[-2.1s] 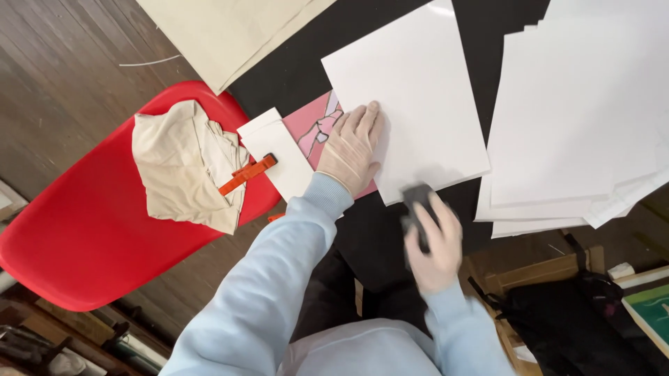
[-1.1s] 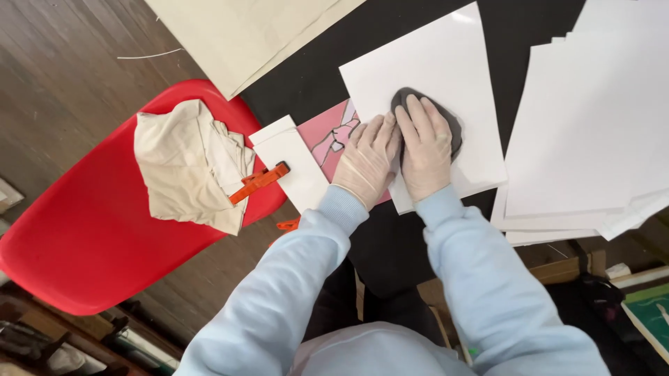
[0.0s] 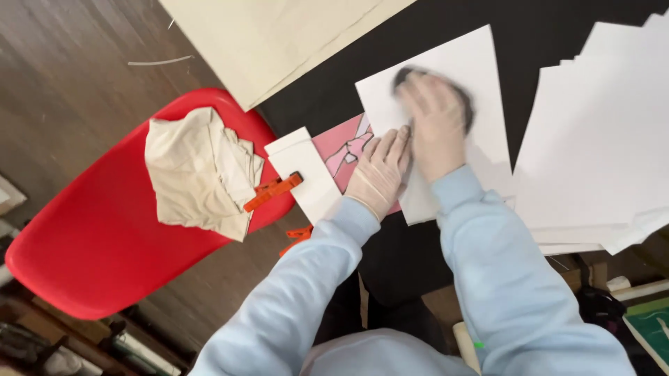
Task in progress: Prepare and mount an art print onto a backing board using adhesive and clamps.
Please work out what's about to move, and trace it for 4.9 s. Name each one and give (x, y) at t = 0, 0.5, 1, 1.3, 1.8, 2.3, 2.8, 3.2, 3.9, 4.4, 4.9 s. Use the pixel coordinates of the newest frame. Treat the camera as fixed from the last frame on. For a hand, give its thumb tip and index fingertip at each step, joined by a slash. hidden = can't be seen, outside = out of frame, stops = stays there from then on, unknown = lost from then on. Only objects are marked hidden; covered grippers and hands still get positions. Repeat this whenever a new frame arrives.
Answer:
dark gray cloth: (434, 101) (460, 120) (445, 157) (451, 181) (441, 203) (453, 203) (433, 161) (446, 156) (445, 165) (431, 93) (451, 122)
right hand: (422, 115)/(412, 91) (431, 124)/(420, 100) (434, 151)/(425, 130) (437, 174)/(433, 152) (438, 197)/(435, 181) (443, 201)/(439, 184) (427, 156)/(422, 132) (434, 160)/(421, 135) (433, 167)/(419, 142) (415, 105)/(401, 79) (430, 120)/(421, 96)

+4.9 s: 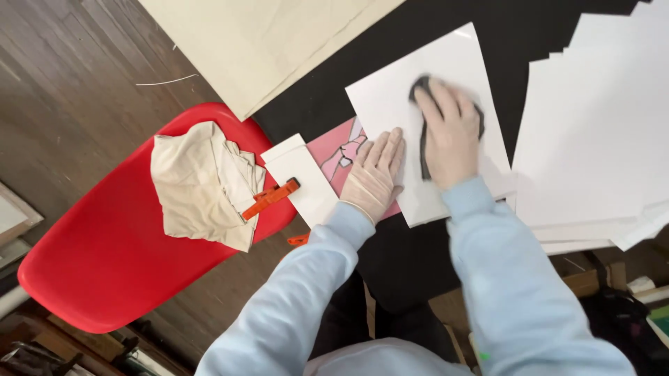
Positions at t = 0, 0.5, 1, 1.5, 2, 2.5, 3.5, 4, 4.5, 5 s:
dark gray cloth: (444, 117) (423, 134) (425, 178) (429, 194) (439, 183) (415, 116) (428, 249) stops
glossy white cover sheet: (433, 124) (433, 124) (433, 124) (433, 124) (433, 124) (433, 124) (433, 124) (453, 120) (559, 143) (559, 143)
left hand: (399, 189)/(400, 137) (397, 188)/(396, 136) (396, 189)/(397, 137) (396, 186)/(397, 132) (397, 186)/(396, 134) (395, 185)/(394, 133) (399, 180)/(394, 129) (401, 175)/(382, 120) (389, 165)/(380, 127) (361, 164)/(361, 141)
right hand: (424, 117)/(413, 93) (411, 135)/(399, 111) (420, 176)/(415, 155) (431, 196)/(424, 177) (427, 184)/(419, 164) (405, 109)/(395, 86) (464, 197)/(508, 170) (524, 179)/(536, 161) (570, 208)/(592, 191) (374, 192)/(372, 164)

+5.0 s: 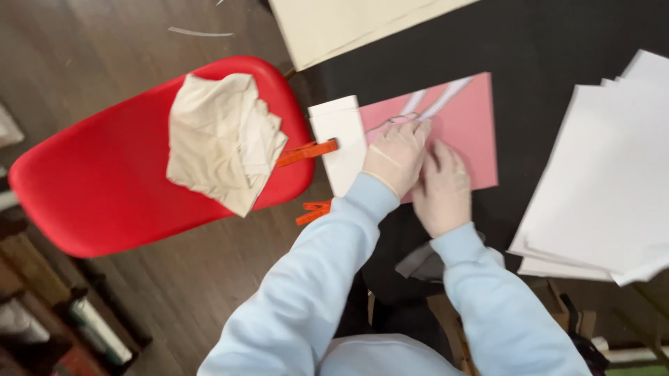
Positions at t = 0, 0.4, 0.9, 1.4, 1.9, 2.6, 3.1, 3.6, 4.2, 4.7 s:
orange spring clamp: (309, 153) (318, 155) (308, 158) (553, 55) (622, 15) stops
orange spring clamp: (316, 212) (316, 212) (316, 212) (316, 212) (316, 212) (320, 215) (524, 119) (604, 73) stops
white card strips: (342, 148) (342, 148) (342, 148) (342, 148) (342, 148) (342, 148) (342, 148) (342, 148) (347, 157) (322, 161)
left hand: (411, 145)/(418, 120) (308, 171)/(301, 144) (299, 168)/(292, 157) (523, 83)/(540, 28) (452, 124)/(444, 81) (313, 222)/(306, 212) (502, 146)/(511, 99) (540, 123)/(549, 65) (342, 179)/(342, 172) (322, 184)/(326, 177)
right hand: (417, 178)/(423, 147) (416, 180)/(424, 151) (418, 181)/(427, 151) (414, 182)/(428, 150) (418, 182)/(430, 150) (414, 178)/(426, 145) (417, 174)/(424, 153) (417, 165)/(425, 133) stops

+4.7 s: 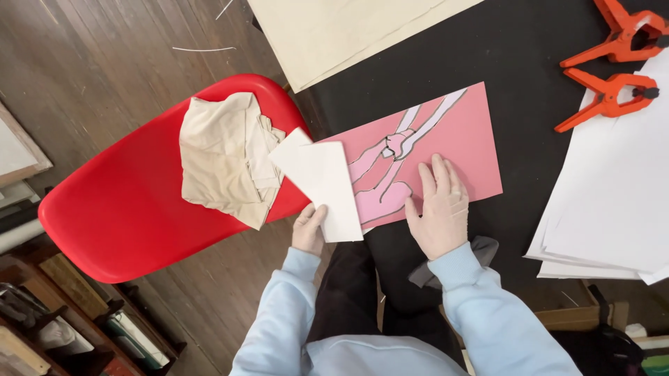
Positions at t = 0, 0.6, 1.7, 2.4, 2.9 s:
orange spring clamp: (607, 97) (607, 97) (607, 97) (580, 89) (598, 74)
white card strips: (321, 186) (338, 210) (566, 229) stops
pink art print: (406, 160) (406, 160) (406, 160) (406, 160) (419, 147)
left hand: (323, 208)/(326, 201) (326, 233)/(330, 234) (354, 197)/(331, 180) (362, 204)/(339, 179) (355, 200)/(350, 186)
right hand: (409, 199)/(425, 164) (435, 231)/(441, 199) (474, 198)/(502, 170) (587, 99)/(570, 57) (393, 207)/(403, 178)

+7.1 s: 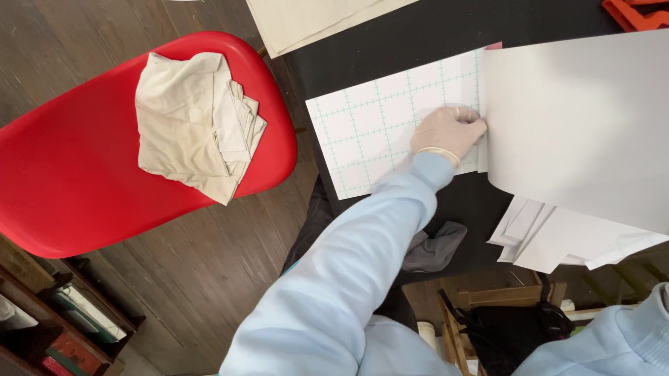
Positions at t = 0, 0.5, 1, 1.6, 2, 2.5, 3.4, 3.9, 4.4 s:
pink art print: hidden hidden (594, 106) (576, 92) (581, 91) (578, 91) (570, 87) (563, 87) (566, 92)
grid-printed release paper: (387, 127) (385, 119) (378, 115) (370, 111) (373, 116) (373, 115) (371, 116) (367, 123) (368, 124)
left hand: (481, 123)/(482, 123) (475, 124)/(466, 130) (447, 125)/(436, 124) (423, 114)/(413, 104) (419, 118)/(404, 107) (407, 118)/(398, 120) (372, 131)/(375, 107) (373, 123)/(362, 120) (359, 125)/(348, 131)

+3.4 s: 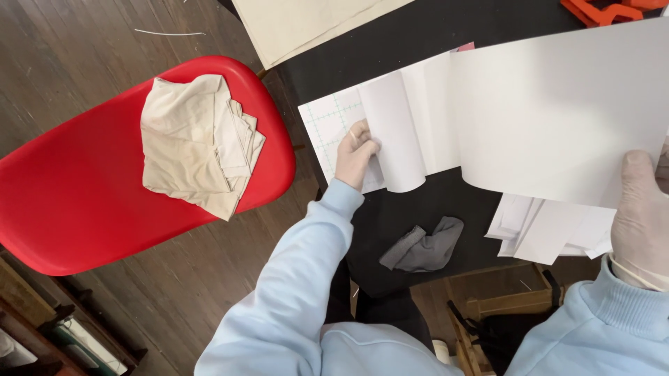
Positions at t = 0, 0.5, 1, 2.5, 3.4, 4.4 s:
pink art print: (562, 117) (556, 116) (559, 121) (550, 129) stops
grid-printed release paper: (376, 134) (372, 139) (373, 141) (356, 154) (353, 160) (351, 164)
left hand: (376, 147)/(381, 125) (377, 140)/(367, 137) (364, 141)/(354, 146) (335, 154)/(298, 140) (319, 161)/(312, 158) (316, 159)/(320, 134)
right hand: (630, 167)/(639, 166) (624, 160)/(632, 160) (625, 164)/(631, 163) (623, 168)/(623, 152) stops

